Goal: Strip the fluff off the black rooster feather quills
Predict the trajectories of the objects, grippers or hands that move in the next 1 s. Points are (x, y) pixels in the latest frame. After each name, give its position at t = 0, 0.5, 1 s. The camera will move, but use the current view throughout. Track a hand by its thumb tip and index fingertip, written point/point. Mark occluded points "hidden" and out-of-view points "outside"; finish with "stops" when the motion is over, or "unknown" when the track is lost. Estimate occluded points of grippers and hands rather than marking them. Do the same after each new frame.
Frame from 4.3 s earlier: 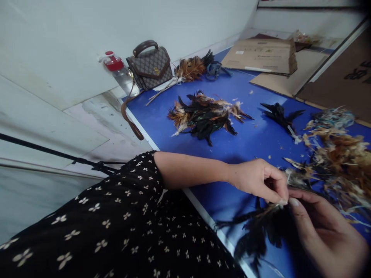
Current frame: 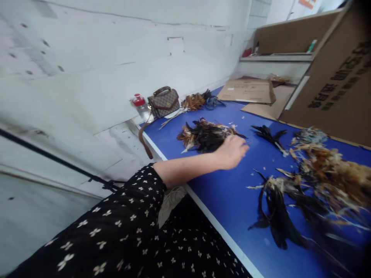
bunch of black rooster feathers: (275, 208) (269, 206) (284, 204)
left hand: (242, 154)/(246, 149) (273, 191)/(272, 188) (285, 172)/(277, 174)

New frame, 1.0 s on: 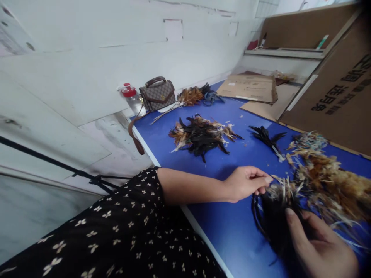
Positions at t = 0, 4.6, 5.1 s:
bunch of black rooster feathers: (275, 212) (240, 212) (241, 216)
left hand: (280, 181)/(271, 181) (288, 212)/(275, 211) (285, 213)/(276, 216)

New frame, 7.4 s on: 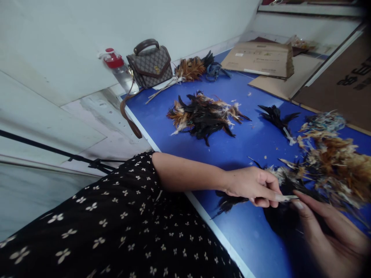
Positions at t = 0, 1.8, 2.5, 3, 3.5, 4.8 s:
bunch of black rooster feathers: (239, 200) (231, 198) (272, 214) (244, 198) stops
left hand: (299, 213)/(277, 200) (282, 227)/(272, 209) (269, 220)/(268, 217) (306, 195)/(290, 195) (295, 191)/(291, 192) (293, 199)/(285, 188)
right hand: (296, 206)/(298, 196) (295, 216)/(299, 196) (283, 218)/(283, 214) (282, 209)/(282, 203) (287, 209)/(284, 198) unknown

